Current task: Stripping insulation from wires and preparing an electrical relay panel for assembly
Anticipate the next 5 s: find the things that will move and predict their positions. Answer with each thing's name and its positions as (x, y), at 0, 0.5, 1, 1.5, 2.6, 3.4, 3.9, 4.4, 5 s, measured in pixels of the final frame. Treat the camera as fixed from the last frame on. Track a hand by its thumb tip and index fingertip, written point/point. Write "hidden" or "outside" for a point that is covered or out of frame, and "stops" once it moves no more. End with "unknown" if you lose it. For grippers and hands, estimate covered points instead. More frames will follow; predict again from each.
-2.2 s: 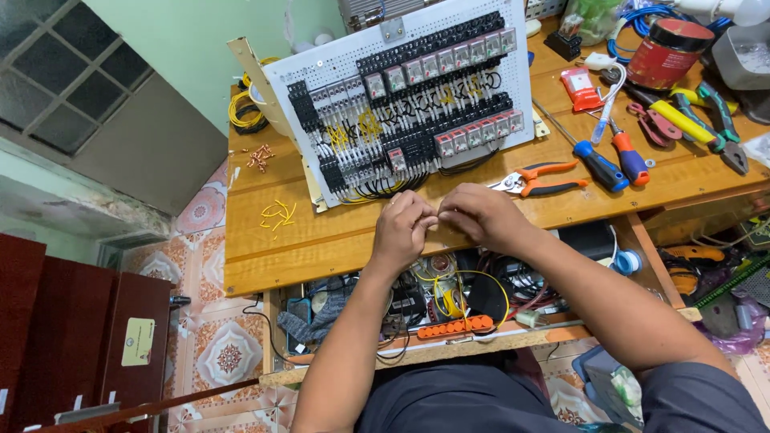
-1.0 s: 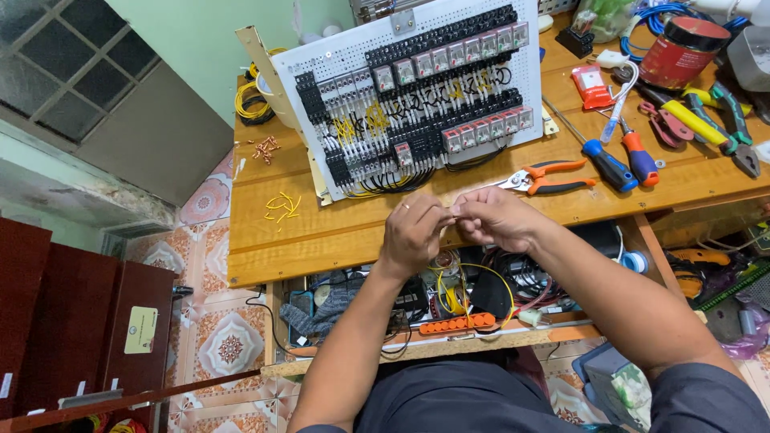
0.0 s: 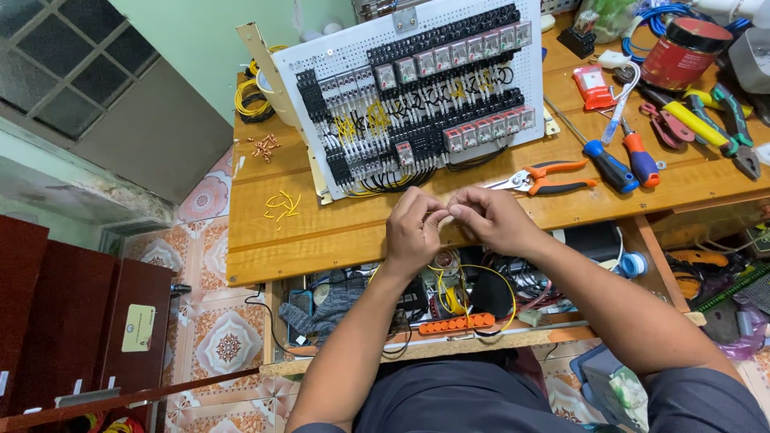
orange-handled needle-nose pliers: (540, 180) (540, 180) (540, 180) (540, 180) (540, 180) (540, 180) (540, 180) (533, 184) (496, 182)
left hand: (448, 207)/(441, 212) (445, 202)/(444, 202) (447, 203)/(444, 200) (448, 209)/(451, 207) (444, 202)/(443, 201) (453, 208)/(454, 203) (451, 210)/(453, 201) (432, 198)/(434, 193) (411, 189)/(413, 184)
right hand: (451, 207)/(450, 216) (451, 203)/(454, 213) (457, 206)/(456, 207) (457, 209)/(455, 200) (453, 207)/(452, 180) (462, 196)/(461, 201) (461, 195)/(455, 197) (535, 219)/(532, 172) (480, 208)/(477, 191)

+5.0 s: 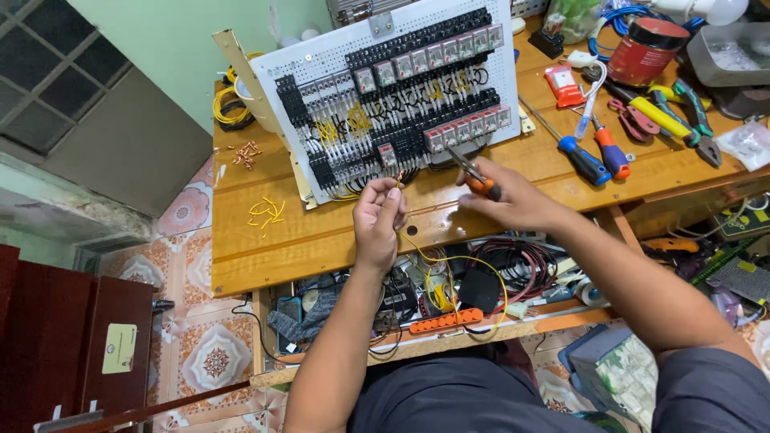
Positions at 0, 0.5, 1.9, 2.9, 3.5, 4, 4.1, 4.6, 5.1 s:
orange-handled needle-nose pliers: (478, 179) (452, 196) (446, 206) (450, 239) (464, 202) (484, 190) (482, 188) (497, 187) (497, 187)
long yellow wire: (455, 257) (455, 255) (456, 255) (459, 280) (452, 258) stops
left hand: (396, 189)/(397, 184) (393, 192)/(396, 188) (415, 201)/(420, 201) (419, 213)/(431, 214) (395, 187)/(405, 188) (406, 192)/(415, 194) (414, 195)/(422, 196) (426, 201)/(432, 200) (423, 199)/(430, 201)
right hand: (464, 205)/(460, 189) (455, 217)/(437, 183) (453, 225)/(428, 185) (457, 265)/(428, 244) (478, 222)/(455, 188) (473, 205)/(474, 175) (464, 205)/(465, 175) (440, 218)/(434, 213) (440, 215)/(439, 214)

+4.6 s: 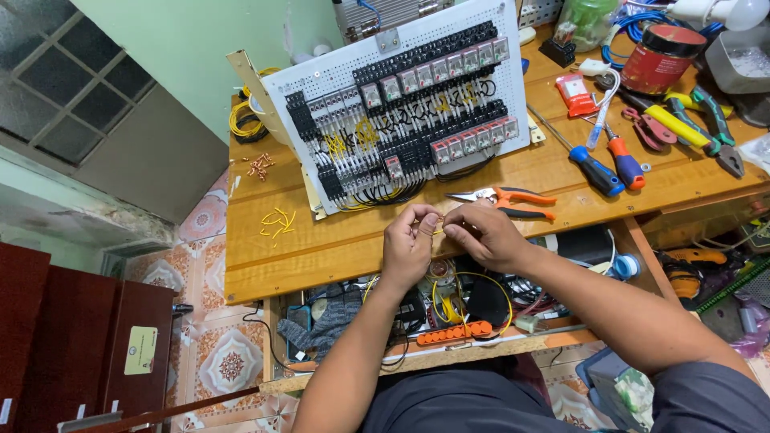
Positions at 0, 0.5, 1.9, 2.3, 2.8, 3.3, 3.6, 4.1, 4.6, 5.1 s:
long yellow wire: (460, 274) (460, 276) (461, 279) (460, 279) (460, 277) (457, 276) (451, 276) (453, 274) (457, 271) (431, 267)
left hand: (432, 213)/(438, 212) (429, 211)/(436, 212) (432, 212)/(436, 216) (432, 212)/(436, 215) (431, 213)/(434, 215) (347, 197)/(357, 201) (232, 149)/(234, 144) (254, 165)/(246, 153) (430, 231)/(425, 203) (412, 203)/(418, 201)
right hand: (446, 230)/(441, 225) (447, 227)/(446, 226) (455, 219)/(458, 226) (456, 219)/(458, 226) (456, 221)/(455, 224) (456, 223)/(454, 225) (456, 223)/(452, 223) (459, 225)/(455, 225) (466, 212)/(460, 211) (487, 220)/(494, 182)

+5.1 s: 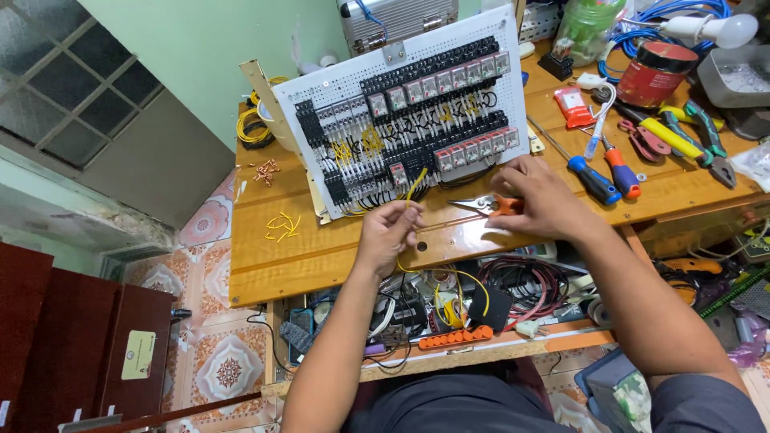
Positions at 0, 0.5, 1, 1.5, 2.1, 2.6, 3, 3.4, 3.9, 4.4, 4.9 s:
orange-handled needle-nose pliers: (499, 207) (485, 200) (469, 200) (466, 218) (449, 224) (445, 225) (447, 222) (445, 233) (451, 228) (455, 217) (453, 223)
long yellow wire: (433, 269) (427, 272) (435, 273) (440, 267) (454, 271) (458, 272) (456, 277) (454, 275) (458, 283) (449, 269) (450, 273)
left hand: (415, 207)/(421, 205) (393, 201)/(406, 196) (404, 212)/(411, 199) (399, 212)/(409, 206) (424, 223)/(429, 218) (418, 220)/(419, 216) (422, 222)/(424, 220) (449, 235)/(417, 244) (439, 227)/(408, 252) (410, 210)/(416, 211) (423, 227)/(427, 225)
right hand: (488, 224)/(495, 188) (488, 214)/(476, 193) (457, 223)/(446, 197) (463, 231)/(445, 191) (457, 242)/(437, 204) (458, 240)/(439, 207) (458, 233)/(440, 205) (455, 253)/(435, 219) (464, 255)/(440, 215) (472, 233)/(446, 200) (470, 235)/(446, 207)

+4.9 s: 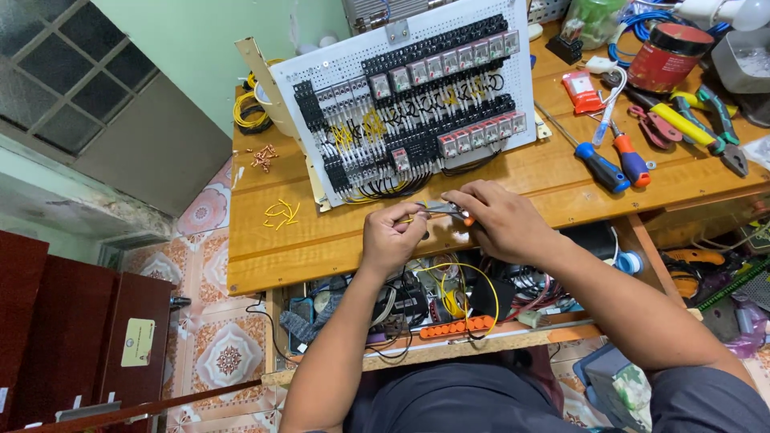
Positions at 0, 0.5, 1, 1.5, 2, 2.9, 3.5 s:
orange-handled needle-nose pliers: (457, 213) (458, 214) (457, 226) (487, 188) (311, 170) (512, 185) (512, 158)
long yellow wire: (454, 265) (460, 268) (464, 269) (467, 278) (472, 278) (461, 273) (459, 255)
left hand: (426, 217)/(430, 215) (426, 206)/(429, 216) (464, 224)/(419, 235) (448, 204)/(434, 227) (441, 218)/(430, 225) (441, 207)/(424, 224) (445, 206)/(428, 222)
right hand: (474, 225)/(450, 197) (470, 233)/(451, 199) (450, 244)/(435, 210) (480, 210)/(468, 171) (320, 182)/(313, 163) (515, 206)/(513, 173) unknown

